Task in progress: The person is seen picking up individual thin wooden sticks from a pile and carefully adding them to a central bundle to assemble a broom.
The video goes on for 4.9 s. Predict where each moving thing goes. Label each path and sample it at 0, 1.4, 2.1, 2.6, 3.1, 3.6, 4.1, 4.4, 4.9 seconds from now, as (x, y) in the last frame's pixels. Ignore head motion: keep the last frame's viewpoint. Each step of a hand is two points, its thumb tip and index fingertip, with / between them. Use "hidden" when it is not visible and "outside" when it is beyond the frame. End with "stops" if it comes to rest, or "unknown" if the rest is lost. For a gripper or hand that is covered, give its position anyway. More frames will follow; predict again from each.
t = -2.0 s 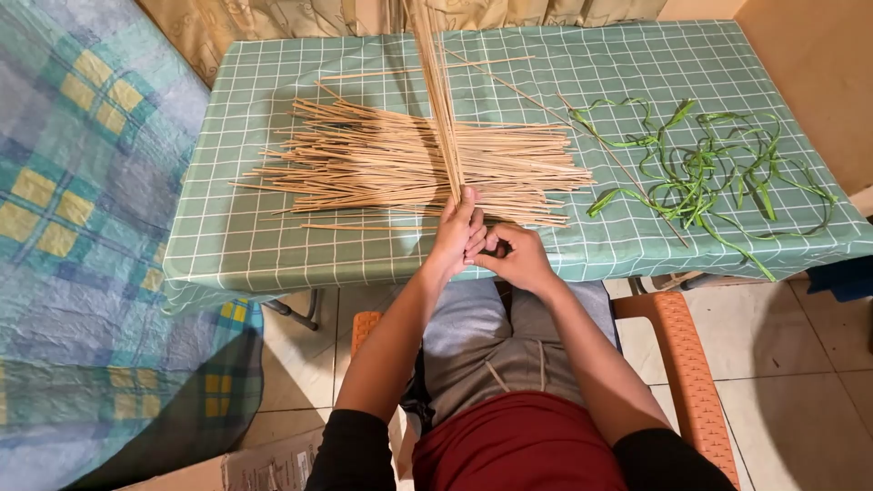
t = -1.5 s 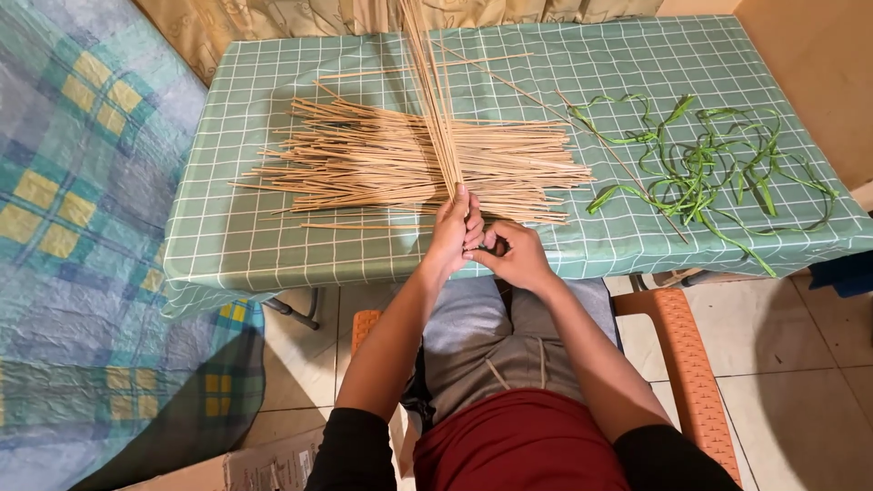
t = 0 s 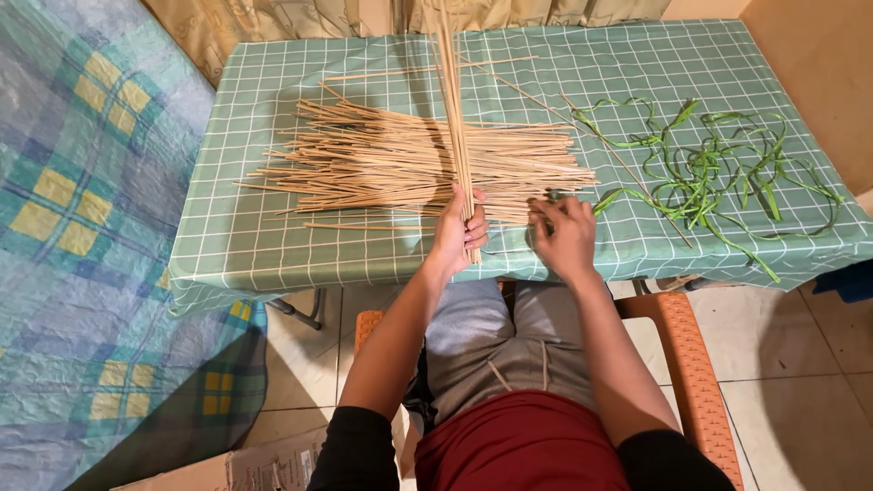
left hand: (453, 184)/(483, 197) (485, 188)/(490, 208) (474, 189)/(480, 187) (466, 185)/(477, 203) (468, 182)/(472, 222) (446, 181)/(478, 188) (449, 180)/(484, 192) (450, 182)/(483, 194) (457, 180)/(485, 193)
right hand: (532, 218)/(535, 206) (485, 238)/(493, 211) (471, 278)/(478, 220) (474, 269)/(480, 220) (476, 279)/(482, 219) (471, 274)/(478, 220) (524, 184)/(518, 175) (540, 181)/(539, 177) (540, 193)/(536, 186)

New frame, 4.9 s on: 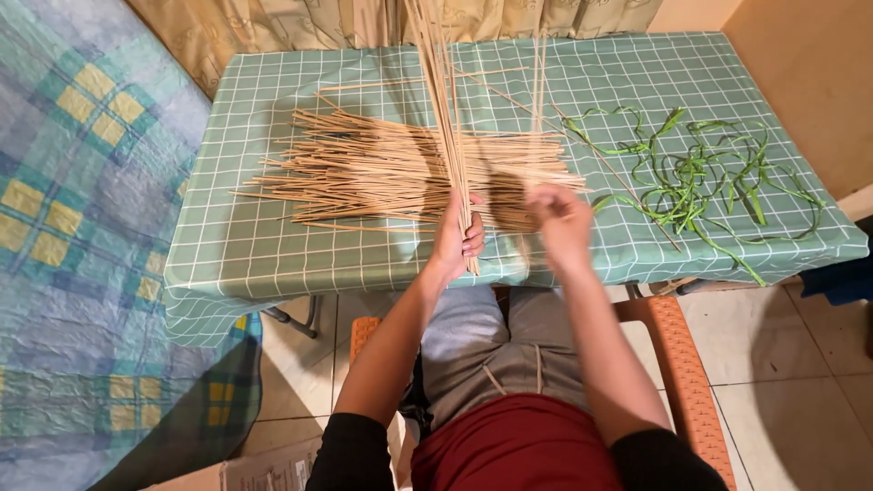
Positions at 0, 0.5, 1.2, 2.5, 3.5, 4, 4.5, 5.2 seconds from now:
bundle of thin wooden sticks: (450, 139) (457, 149) (430, 156) (456, 149) (455, 154) stops
few thin wooden sticks: (536, 130) (467, 159) hidden hidden hidden hidden hidden hidden
left hand: (451, 188)/(479, 201) (475, 198)/(486, 217) (452, 194)/(465, 211) (447, 193)/(481, 213) (472, 197)/(475, 216) (466, 194)/(470, 210) (436, 191)/(472, 207) (442, 190)/(474, 208)
right hand: (533, 200)/(529, 194) (480, 230)/(482, 220) (470, 286)/(477, 214) (557, 184)/(561, 185) (485, 266)/(491, 236) (472, 285)/(485, 244) (503, 227)/(501, 220) (517, 222)/(520, 220)

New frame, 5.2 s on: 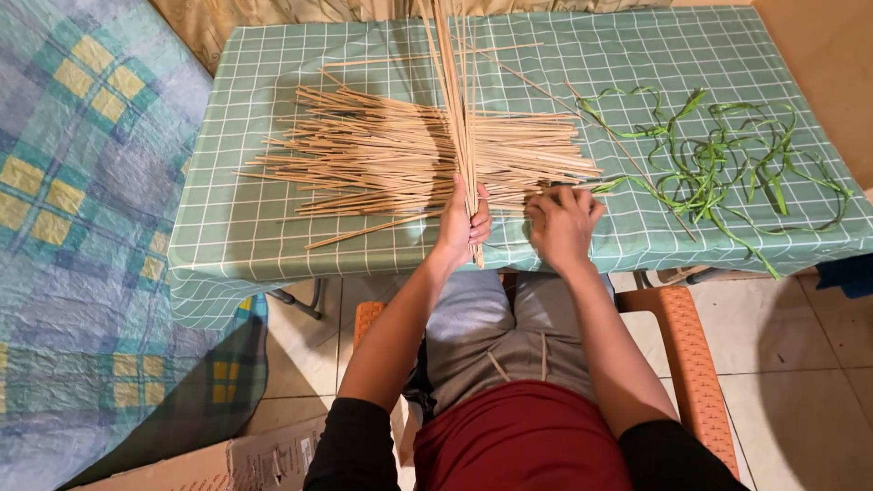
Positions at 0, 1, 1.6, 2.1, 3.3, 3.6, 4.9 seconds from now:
bundle of thin wooden sticks: (461, 134) (459, 130) (448, 118) (463, 129) (450, 140) (454, 135) (458, 121)
few thin wooden sticks: (457, 207) (518, 179) (540, 146) (599, 85) hidden hidden hidden
left hand: (453, 175)/(485, 194) (455, 175)/(486, 193) (447, 175)/(482, 191) (458, 180)/(494, 195) (471, 179)/(478, 203) stops
right hand: (529, 209)/(533, 207) (671, 157)/(654, 155) (661, 174)/(650, 169) (614, 173)/(612, 148) (484, 271)/(488, 215) (494, 245)/(493, 217) (560, 201)/(557, 186)

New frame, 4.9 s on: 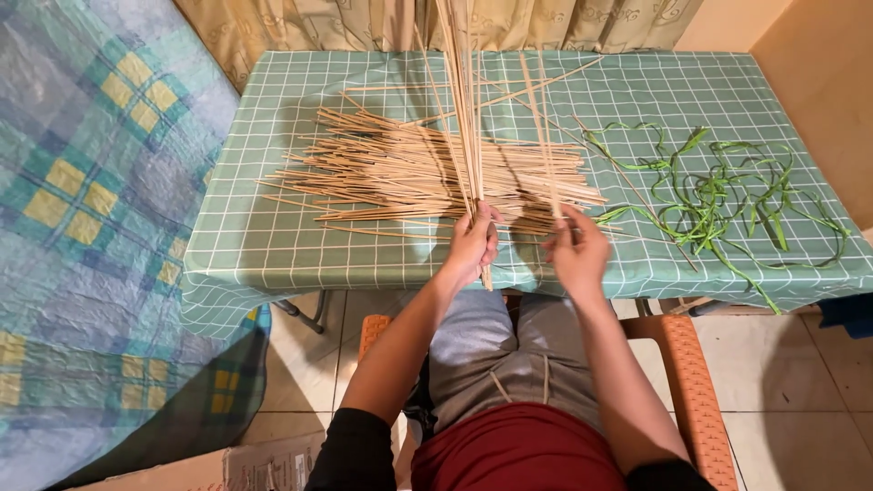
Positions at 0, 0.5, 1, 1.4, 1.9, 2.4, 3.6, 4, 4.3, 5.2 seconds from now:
bundle of thin wooden sticks: (469, 143) (468, 147) (445, 148) (447, 150) (443, 153) (464, 155) (451, 150) (453, 152) (465, 149) (459, 132)
pair of thin wooden sticks: (543, 143) (481, 188) (479, 221) (489, 229) (481, 220) (480, 187) hidden hidden hidden hidden
left hand: (479, 200)/(497, 218) (494, 201)/(496, 224) (483, 198)/(490, 219) (483, 198)/(487, 218) (477, 197)/(484, 217) (493, 202)/(494, 218) (467, 193)/(480, 214) (471, 198)/(483, 223) stops
right hand: (564, 223)/(561, 209) (494, 230)/(496, 221) (510, 282)/(512, 266) (520, 291)/(518, 296) (523, 317)/(525, 313) (506, 265)/(508, 284) (486, 305)/(491, 283) (484, 302)/(495, 284) (483, 291)/(497, 280) (546, 193)/(546, 188)

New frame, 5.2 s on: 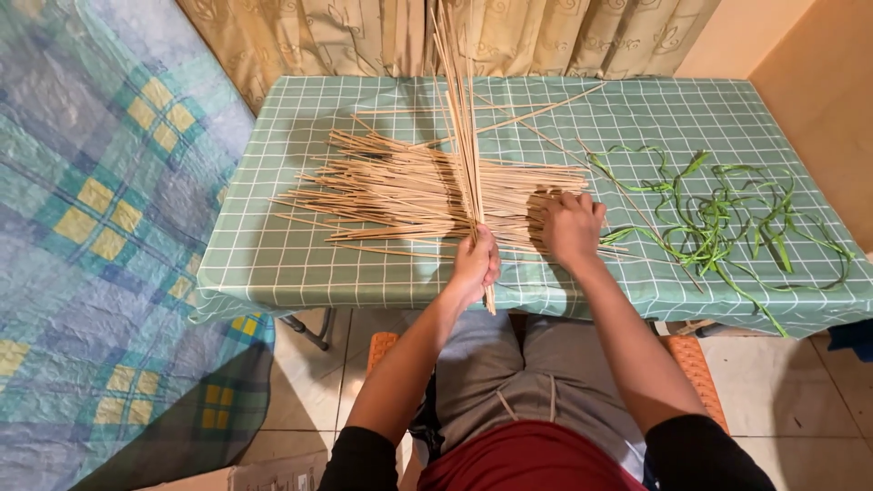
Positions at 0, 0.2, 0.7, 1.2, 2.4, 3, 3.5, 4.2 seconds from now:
bundle of thin wooden sticks: (467, 158) (463, 158) (555, 167) (480, 165) (461, 170) (464, 176) (470, 176) (502, 184)
thin wooden stick: hidden (498, 186) (603, 197) hidden hidden hidden hidden hidden
thin wooden stick: hidden hidden hidden hidden hidden hidden (574, 156) (509, 204)
left hand: (479, 222)/(491, 248) (478, 222)/(491, 247) (565, 224)/(566, 251) (508, 234)/(503, 250) (479, 224)/(491, 248) (477, 226)/(491, 250) (479, 224)/(496, 248) (507, 237)/(516, 249)
right hand: (550, 217)/(550, 212) (560, 237)/(565, 208) (658, 276)/(658, 258) (516, 274)/(512, 266) (499, 307)/(507, 302) (558, 255)/(560, 251) (614, 242)/(604, 214) (507, 259)/(511, 242)

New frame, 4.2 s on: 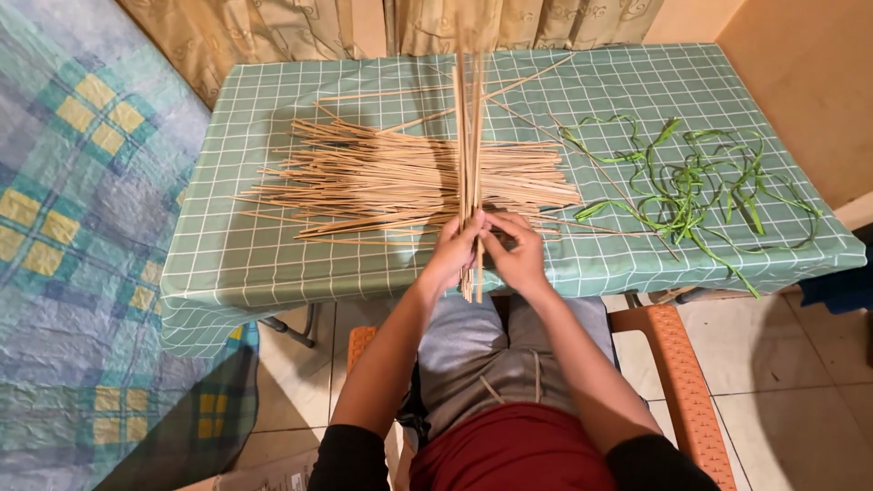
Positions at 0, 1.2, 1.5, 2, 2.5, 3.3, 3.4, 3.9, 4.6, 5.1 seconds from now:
bundle of thin wooden sticks: (469, 157) (423, 162) (423, 167) (419, 163) (437, 156) (445, 151) stops
left hand: (478, 211)/(489, 222) (462, 208)/(457, 221) (462, 202)/(460, 222) (443, 199)/(456, 226) (452, 199)/(463, 224) (433, 200)/(466, 225) stops
right hand: (480, 233)/(482, 215) (474, 308)/(465, 230) (468, 286)/(469, 229) (468, 309)/(464, 229) (467, 292)/(468, 229) (532, 232)/(529, 229) (540, 224)/(536, 224) (592, 216)/(588, 216) (561, 194)/(562, 194) (553, 184)/(547, 172)

